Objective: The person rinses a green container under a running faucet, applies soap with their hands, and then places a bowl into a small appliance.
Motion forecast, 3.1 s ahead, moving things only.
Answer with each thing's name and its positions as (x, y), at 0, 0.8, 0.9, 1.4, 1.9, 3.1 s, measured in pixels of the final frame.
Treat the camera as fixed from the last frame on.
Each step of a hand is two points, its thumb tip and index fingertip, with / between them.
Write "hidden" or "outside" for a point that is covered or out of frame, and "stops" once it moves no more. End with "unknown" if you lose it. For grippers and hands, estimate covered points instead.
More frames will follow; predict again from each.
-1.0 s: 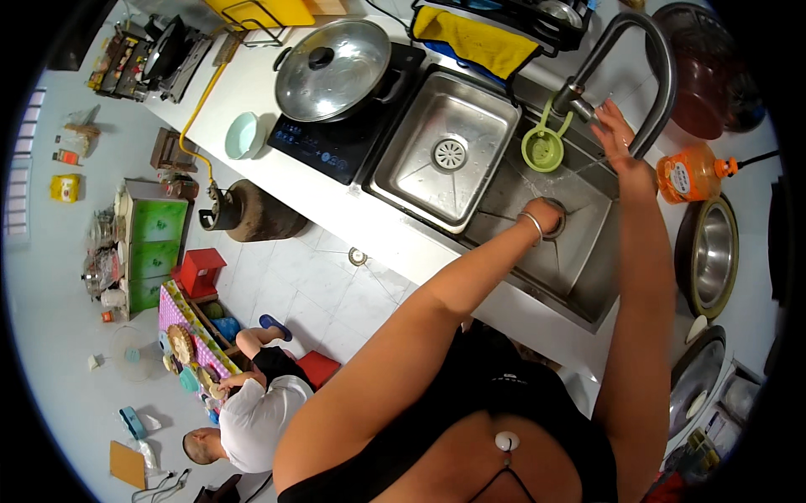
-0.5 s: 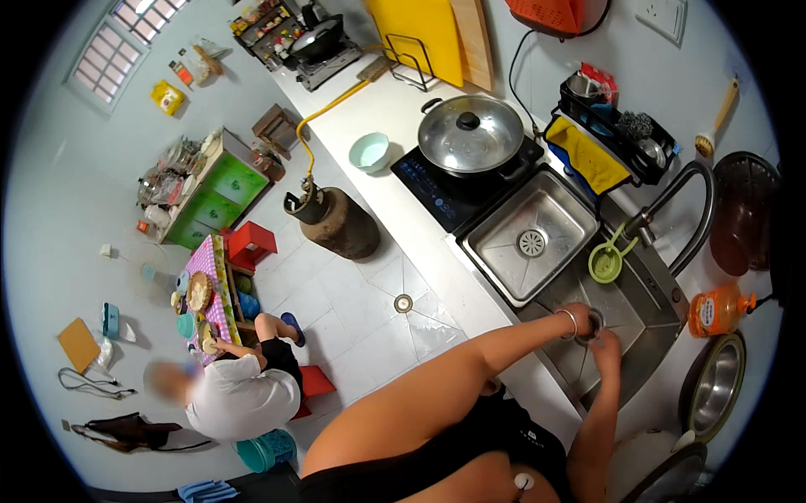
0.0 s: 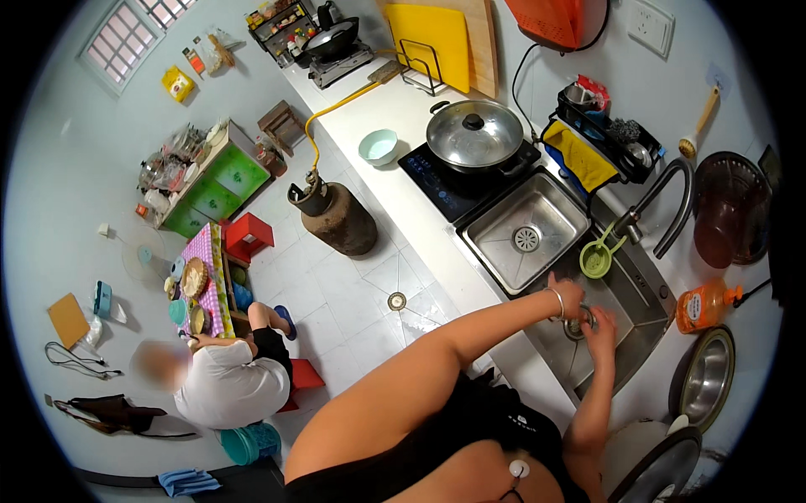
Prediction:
pale blue bowl: (379, 147) (379, 147) (379, 147) (380, 148) (378, 150) (344, 208)
round metal sink strainer: (578, 323) (562, 315) (562, 315) (562, 315) hidden hidden
dark gray cabinet door: hidden (452, 296) (452, 296) (452, 296) hidden (424, 283)
left hand: (584, 312)/(578, 298) (358, 201)/(364, 208) (343, 200)/(350, 207) (371, 165)/(376, 173) (366, 162)/(372, 164) (339, 219)/(339, 221)
right hand: (600, 313)/(595, 307) (550, 322)/(550, 317) (531, 301)/(532, 296) (403, 208)/(400, 210) (368, 219)/(362, 221) (353, 225)/(343, 233)

